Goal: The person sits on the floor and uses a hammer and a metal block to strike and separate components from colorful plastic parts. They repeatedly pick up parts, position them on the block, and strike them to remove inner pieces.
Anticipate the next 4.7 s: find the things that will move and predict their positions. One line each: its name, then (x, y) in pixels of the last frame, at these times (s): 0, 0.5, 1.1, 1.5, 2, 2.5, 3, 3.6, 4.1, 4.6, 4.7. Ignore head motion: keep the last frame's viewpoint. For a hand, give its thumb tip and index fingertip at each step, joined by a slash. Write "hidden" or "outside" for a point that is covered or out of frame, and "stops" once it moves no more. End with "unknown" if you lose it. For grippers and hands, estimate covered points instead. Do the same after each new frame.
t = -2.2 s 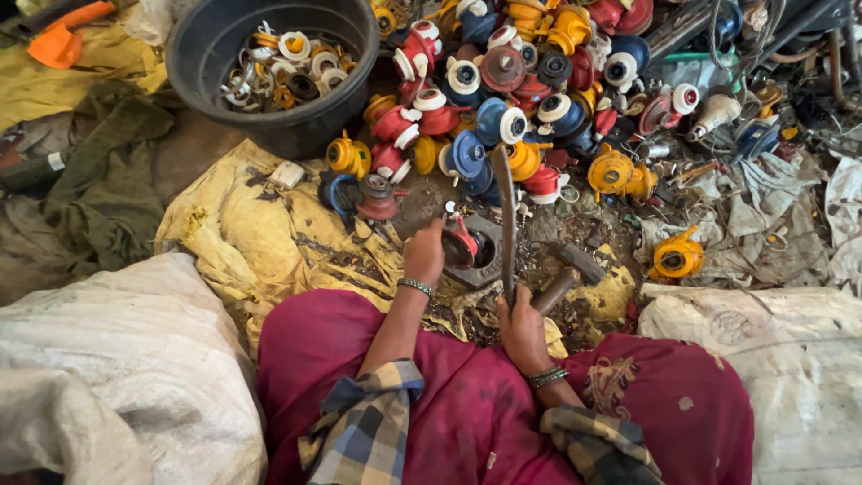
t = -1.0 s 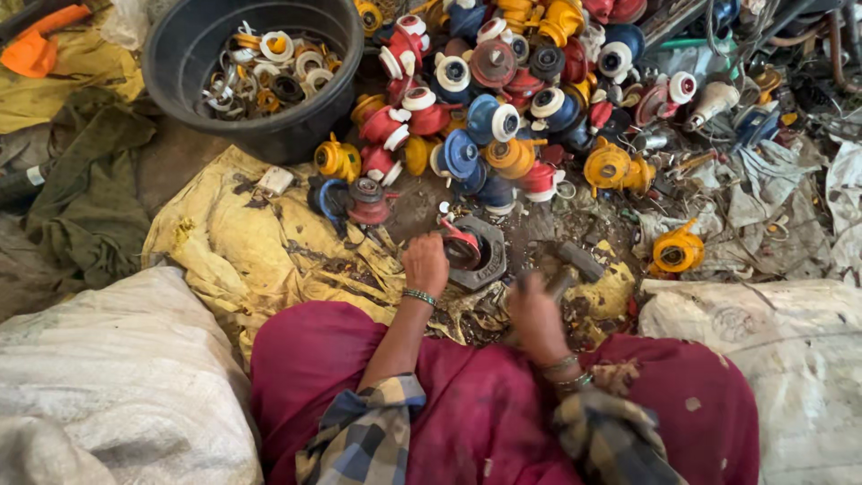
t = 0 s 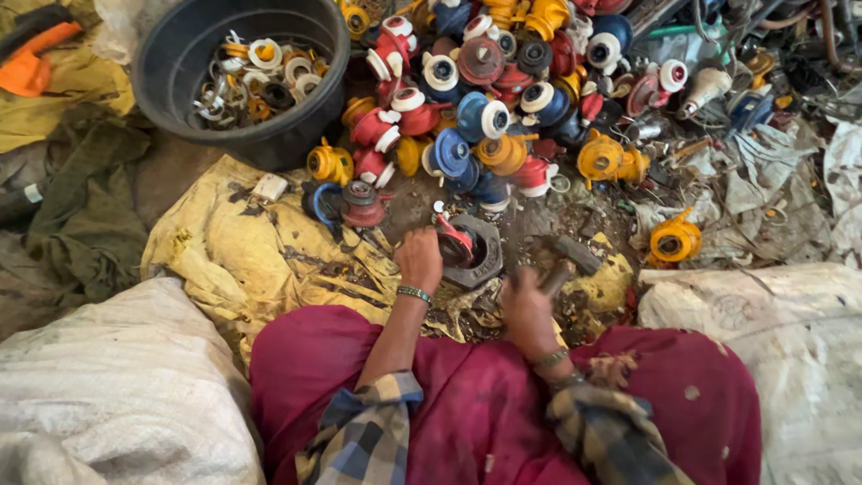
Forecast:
red gas regulator part: (453, 241) (453, 240) (454, 242) (454, 241) (430, 243) stops
curved metal sickle blade: (515, 236) (523, 209) (524, 221) (487, 222) (468, 254) (507, 204) (538, 189) (528, 196) (577, 165) (581, 164) (587, 185)
left hand: (430, 239)/(431, 236) (440, 251)/(428, 222) (462, 269)/(437, 224) (466, 270)/(437, 234) (448, 271)/(412, 242) (438, 278)/(403, 244) (438, 277)/(407, 244) (438, 282)/(408, 244) (433, 279)/(408, 241) stops
right hand: (505, 285)/(516, 281) (513, 284)/(525, 271) (512, 288)/(524, 275) (502, 294)/(516, 287) (489, 307)/(494, 292) (491, 290)/(503, 274) (496, 287)/(507, 278) (495, 282)/(509, 273) (502, 273)/(517, 267) (510, 277)/(525, 268) (507, 278)/(524, 269)

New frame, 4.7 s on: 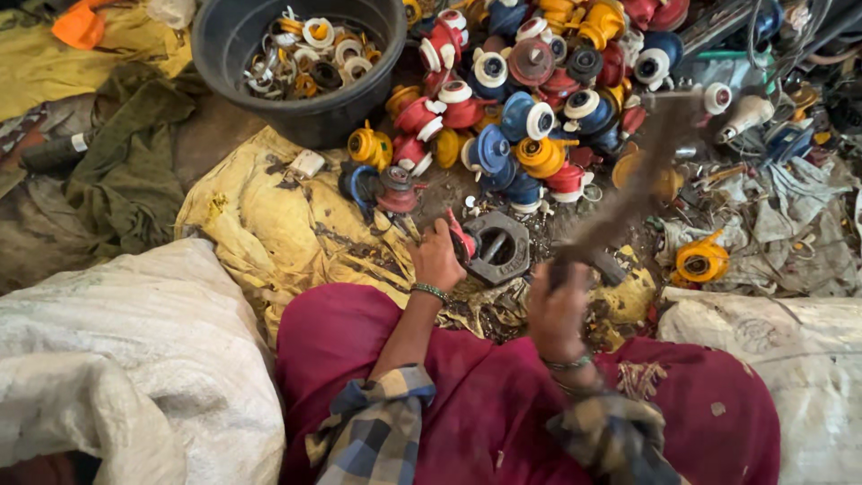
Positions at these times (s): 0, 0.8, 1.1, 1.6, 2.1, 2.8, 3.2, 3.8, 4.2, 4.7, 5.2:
curved metal sickle blade: (630, 193) (474, 251) (557, 188) (504, 228) (483, 239) (482, 247) (473, 247) (493, 256) (669, 189) (554, 200) (568, 197)
left hand: (458, 266)/(442, 228) (457, 254)/(433, 222) (472, 265)/(451, 238) (469, 262)/(461, 251) (466, 259)/(465, 247) (467, 249)/(458, 240) (463, 260)/(455, 249) (459, 245)/(454, 244) (458, 250)/(453, 254) stops
right hand: (540, 276)/(557, 269) (492, 307)/(505, 298) (532, 278)/(544, 270) (510, 304)/(521, 294) (502, 316)/(511, 296) (497, 316)/(507, 292) (497, 315)/(504, 294) (506, 310)/(517, 306) (552, 281)/(565, 274) (524, 289)/(535, 280) (529, 284)/(542, 278)

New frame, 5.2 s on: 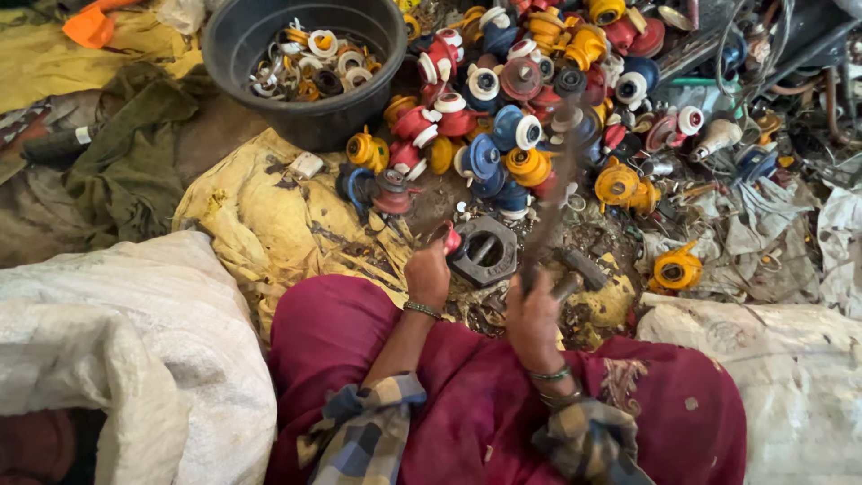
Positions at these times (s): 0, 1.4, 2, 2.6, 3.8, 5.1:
red gas regulator part: (448, 240) (433, 243) (432, 249) (445, 245) (451, 246) (457, 240)
curved metal sickle blade: (552, 199) (520, 213) (453, 248) (462, 251) (514, 223) (650, 260)
left hand: (442, 249)/(443, 247) (442, 258)/(438, 250) (438, 264)/(443, 255) (464, 261)/(458, 254) (448, 262)/(448, 257) (463, 254)/(451, 240)
right hand: (516, 280)/(528, 276) (494, 289)/(508, 279) (485, 309)/(490, 300) (481, 315)/(494, 309) (497, 300)/(509, 292) (598, 275)/(612, 280)

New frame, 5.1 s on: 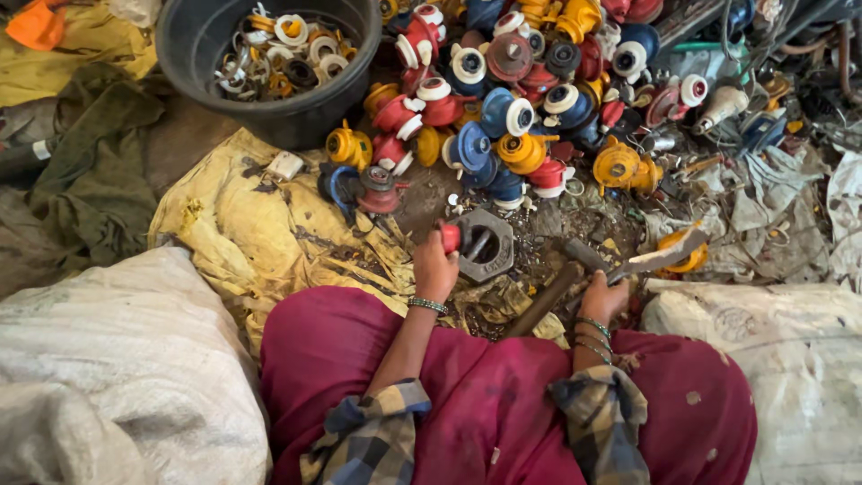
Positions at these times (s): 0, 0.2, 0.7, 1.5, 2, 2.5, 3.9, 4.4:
curved metal sickle blade: (656, 257) (654, 257) (621, 261) stops
hammer with wooden handle: (559, 284) (559, 284) (559, 284) (571, 290) (535, 262) (562, 257) (533, 253) (561, 252)
left hand: (456, 252)/(441, 237) (454, 251)/(442, 241) (454, 255)/(447, 243) (462, 257)/(456, 238) (457, 262)/(458, 262) (459, 264)/(460, 260) stops
right hand: (601, 265)/(615, 269) (594, 275)/(603, 279) (539, 284)/(578, 286) (564, 273)/(561, 274) (517, 297)/(538, 279) (540, 288)/(556, 276) (517, 281)/(534, 271) (535, 285)/(549, 279)

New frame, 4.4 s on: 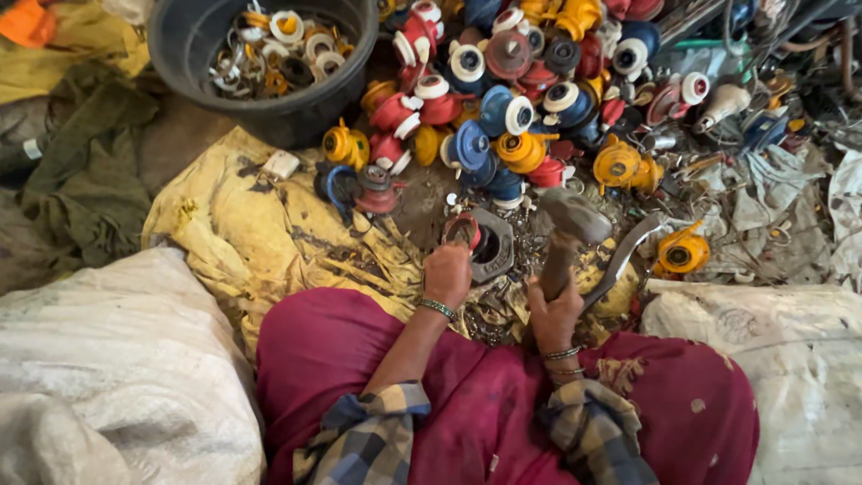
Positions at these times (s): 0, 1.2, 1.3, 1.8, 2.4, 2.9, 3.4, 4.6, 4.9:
hammer with wooden handle: (562, 253) (589, 262) (521, 262) (582, 255) (571, 253) (598, 245) (548, 283) (503, 271) (554, 263)
right hand: (535, 285)/(549, 279) (550, 283)/(567, 276) (518, 292)/(531, 284) (545, 284)/(564, 283) (537, 283)/(555, 270) (552, 278)/(567, 268) (530, 299)/(531, 303) (500, 304)/(517, 290) (526, 296)/(538, 291)

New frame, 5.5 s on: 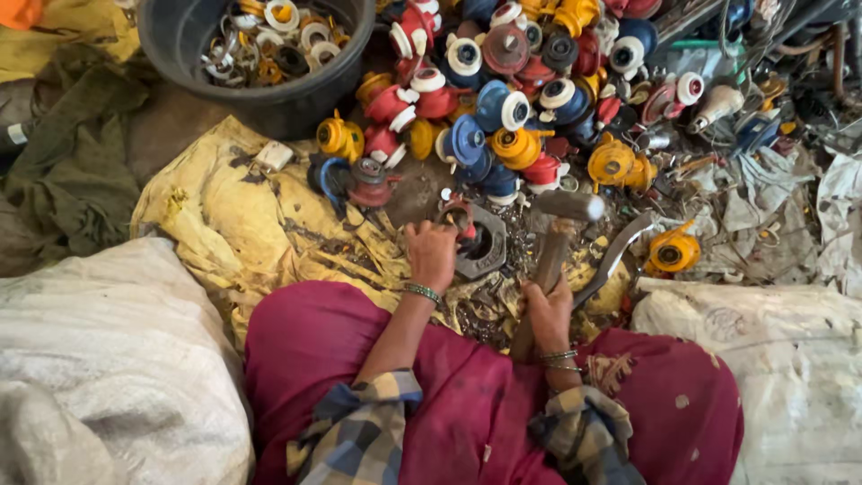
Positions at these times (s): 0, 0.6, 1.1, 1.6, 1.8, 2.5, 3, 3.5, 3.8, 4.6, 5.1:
red gas regulator part: (459, 222) (455, 224) (454, 220) (442, 216) stops
hammer with wooden handle: (552, 256) (534, 275) (537, 279) (552, 248) (504, 256) (533, 221) (719, 183) (615, 177) (601, 182) (513, 238) (622, 163)
left hand: (451, 240)/(451, 241) (464, 243)/(450, 210) (449, 233)/(444, 231) (441, 228)/(433, 225) (441, 230)/(434, 224) (443, 232)/(435, 229) (442, 235)/(436, 230) (438, 233)/(431, 227) (440, 233)/(436, 231) (436, 229)/(435, 223) (439, 233)/(435, 232)
right hand: (528, 288)/(536, 283) (522, 293)/(526, 292) (519, 294)/(519, 297) (520, 293)/(548, 281) (490, 299)/(510, 284) (497, 278)/(520, 261) (600, 236)/(624, 227) (561, 242)/(579, 235) (537, 244)/(556, 235) (507, 263)/(520, 255) (538, 221)/(559, 213)

